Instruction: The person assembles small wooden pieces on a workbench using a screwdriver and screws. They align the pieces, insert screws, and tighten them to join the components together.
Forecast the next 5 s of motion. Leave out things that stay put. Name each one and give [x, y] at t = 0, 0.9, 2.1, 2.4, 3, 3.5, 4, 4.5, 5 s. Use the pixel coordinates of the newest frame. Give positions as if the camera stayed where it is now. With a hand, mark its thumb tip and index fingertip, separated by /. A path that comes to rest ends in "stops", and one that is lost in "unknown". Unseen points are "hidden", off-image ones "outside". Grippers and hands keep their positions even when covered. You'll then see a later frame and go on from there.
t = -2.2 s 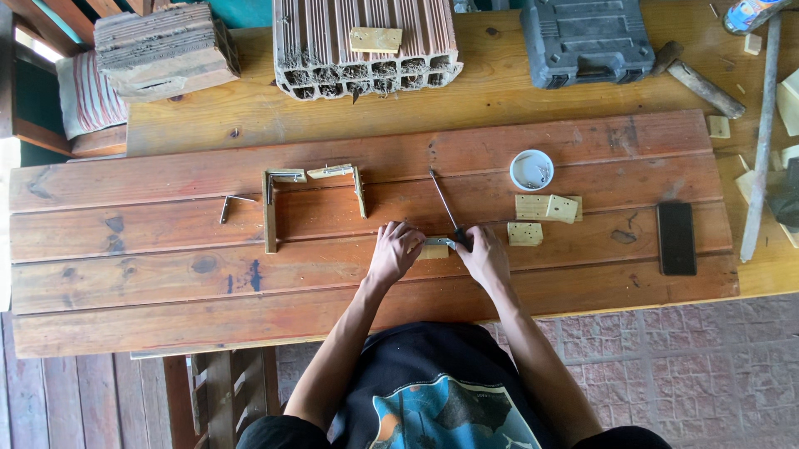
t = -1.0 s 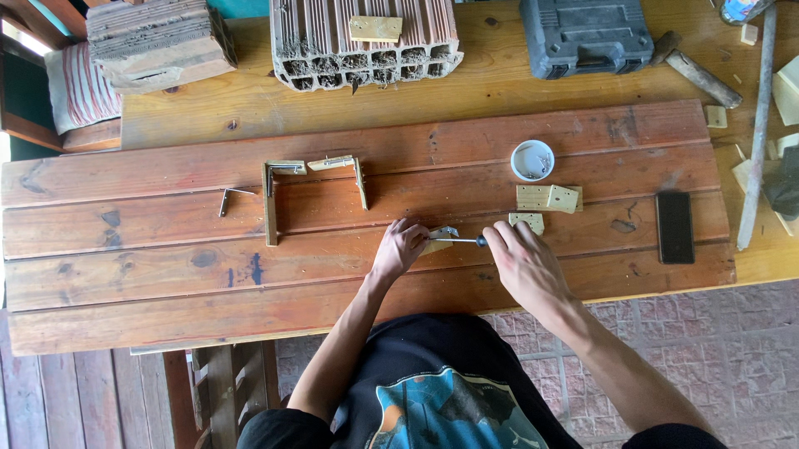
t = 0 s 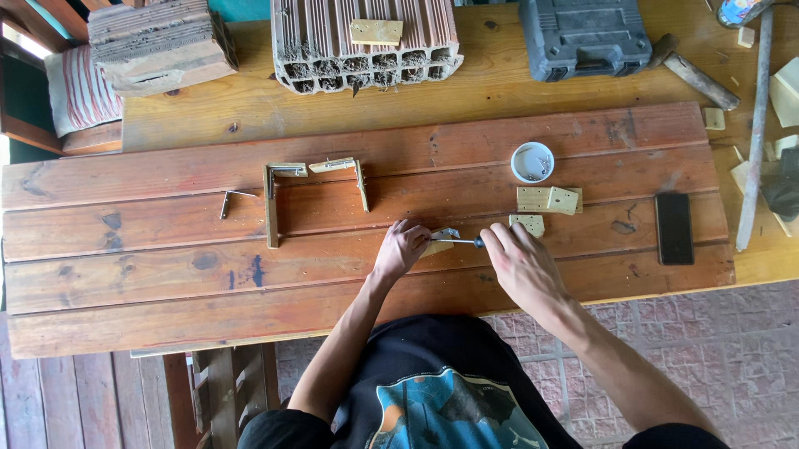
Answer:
black-handled screwdriver: [472, 242] [455, 244] [453, 244] [455, 251] [448, 245] [442, 241] [446, 236] [455, 231] [451, 220]
wooden piece with metal bracket: [434, 244] [434, 244] [434, 245] [433, 245] [432, 246] [433, 247] [431, 244] [420, 237] [415, 236]
left hand: [429, 243]/[430, 236] [430, 242]/[433, 235] [429, 241]/[434, 236] [430, 241]/[434, 236] [431, 241]/[433, 235] [431, 240]/[435, 231] [427, 242]/[411, 233] [410, 233]/[413, 223] [412, 234]/[411, 223]
right hand: [508, 257]/[485, 237] [456, 263]/[451, 226] [461, 262]/[453, 232] [451, 267]/[472, 247] [447, 265]/[444, 230] [460, 260]/[438, 225] [468, 256]/[446, 226] [472, 240]/[463, 223] [473, 229]/[466, 210]

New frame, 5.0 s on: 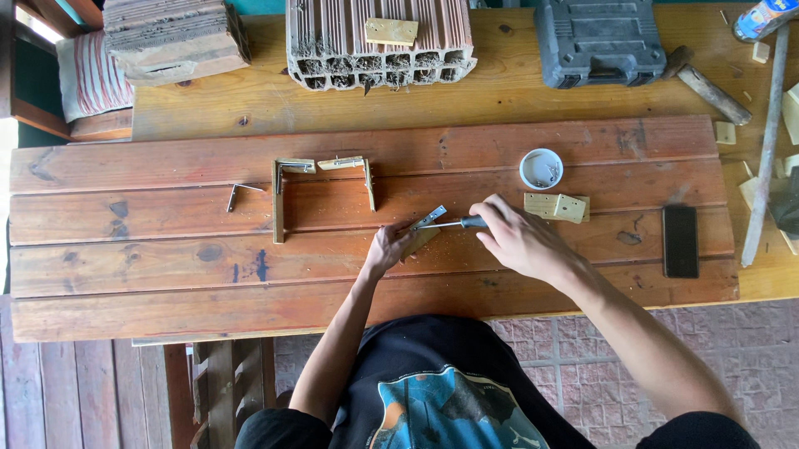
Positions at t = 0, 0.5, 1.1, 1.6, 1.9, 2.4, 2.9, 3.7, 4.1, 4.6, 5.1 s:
black-handled screwdriver: [459, 223] [459, 219] [453, 222] [437, 211] [438, 214] [441, 214] [438, 217] [438, 224] [435, 222] [428, 222] [436, 219]
right hand: [481, 233]/[475, 214] [483, 221]/[473, 207] [467, 225]/[462, 211] [444, 207]/[441, 189] [466, 217]/[436, 197] [450, 227]/[436, 186] [443, 213]/[465, 205] [445, 221]/[469, 228] [453, 223]/[460, 218] [455, 218]/[451, 215] [447, 217]/[456, 197]

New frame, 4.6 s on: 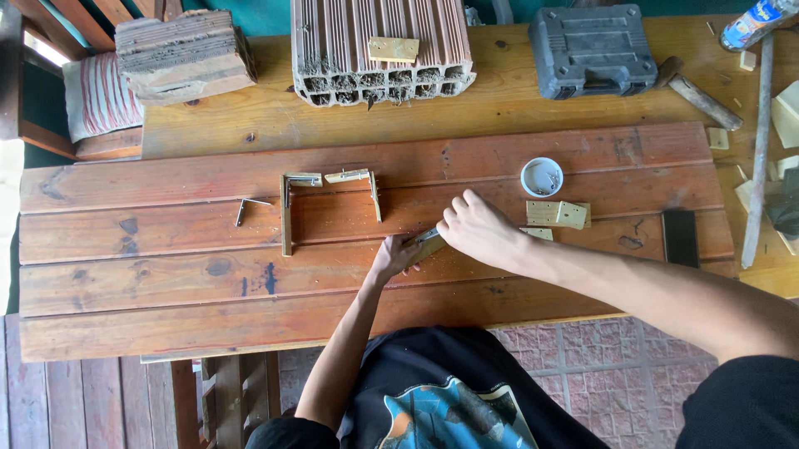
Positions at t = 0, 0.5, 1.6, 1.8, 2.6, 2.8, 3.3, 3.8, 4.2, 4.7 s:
black-handled screwdriver: [434, 232] [441, 228] [433, 227] [437, 226] [440, 235] [432, 241] [458, 237] [431, 235] [424, 237] [430, 234]
right hand: [460, 227]/[456, 224] [453, 227]/[461, 207] [456, 220]/[459, 223] [453, 223]/[460, 217] [449, 227]/[453, 206] [458, 224]/[454, 222] [466, 246]/[475, 215] [445, 223]/[457, 223] [448, 231]/[448, 228] [445, 238]/[450, 220]

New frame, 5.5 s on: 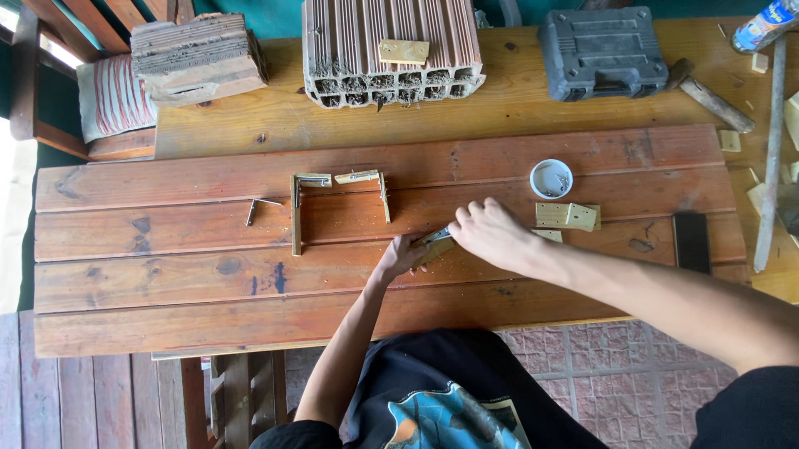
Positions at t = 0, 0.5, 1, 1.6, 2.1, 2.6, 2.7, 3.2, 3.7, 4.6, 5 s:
black-handled screwdriver: [446, 232] [448, 230] [445, 232] [486, 197] [472, 211] [458, 218] stops
wooden piece with metal bracket: [436, 247] [436, 247] [435, 249] [434, 247] [422, 255] [418, 257] [418, 257] [416, 257] [396, 263] stops
small drilled wooden piece: [548, 236] [548, 236] [548, 236] [548, 236] [548, 236] [548, 236] [540, 239] [524, 250] [448, 270] [435, 259] [439, 259]
left hand: [427, 247]/[430, 242] [429, 246]/[431, 239] [427, 247]/[429, 239] [431, 240]/[427, 245] [418, 255]/[416, 242] [416, 255]/[411, 243] [416, 254]/[408, 241] [420, 271]/[409, 240] [396, 275]/[390, 249] [381, 283]/[370, 246] [437, 254]/[439, 242]
right hand: [474, 234]/[461, 224] [465, 220]/[470, 221] [461, 220]/[471, 230] [501, 209]/[509, 212] [482, 230]/[491, 221] [526, 238]/[524, 229] [541, 251]/[537, 232] [519, 263]/[524, 240] [450, 284]/[442, 262] [437, 272]/[439, 244] [474, 247]/[477, 234]

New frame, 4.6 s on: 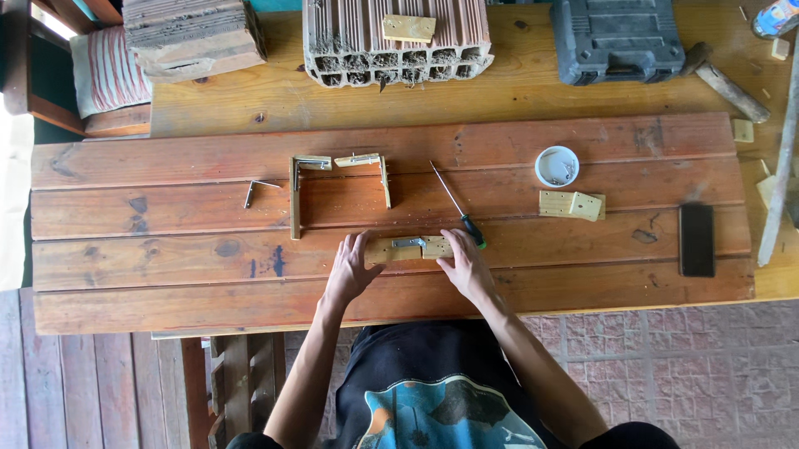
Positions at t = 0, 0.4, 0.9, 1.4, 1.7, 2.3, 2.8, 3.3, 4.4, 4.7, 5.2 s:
small metal screw: hidden hidden hidden hidden hidden hidden [479, 240] hidden [439, 245] [440, 246] [452, 246]
left hand: [382, 270]/[371, 232] [440, 243]/[441, 230] [520, 219]/[522, 211] [525, 210]/[524, 203] [519, 210]/[520, 203] [502, 214]/[504, 206] [488, 245]/[488, 239] [464, 244]/[462, 233] [400, 251]/[390, 235] [424, 282]/[402, 237] [423, 262]/[416, 232]
right hand: [439, 260]/[442, 232] [477, 236]/[480, 223] [539, 205]/[541, 197] [540, 184]/[540, 180] [538, 180]/[540, 180] [544, 177]/[546, 177] [487, 257]/[483, 258] [458, 260]/[459, 248] [438, 249]/[439, 244] [441, 250]/[442, 244] [452, 251]/[453, 248]

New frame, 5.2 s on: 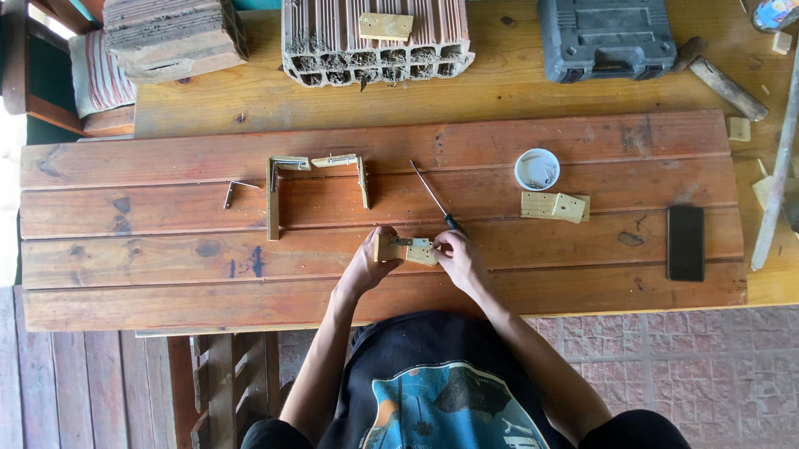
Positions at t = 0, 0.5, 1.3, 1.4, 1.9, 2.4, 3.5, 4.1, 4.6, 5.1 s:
black-handled screwdriver: [439, 206] [439, 206] [439, 206] [439, 206] [439, 206] [439, 206] [459, 225] [444, 231] [426, 244] [425, 243]
right hand: [432, 252]/[433, 248] [428, 248]/[432, 244] [429, 241]/[427, 236] [427, 242]/[423, 236] [426, 245]/[421, 241] [425, 246]/[420, 241] [488, 222]/[472, 221] [470, 230]/[458, 227] [449, 252]/[436, 244] [447, 245]/[437, 240]

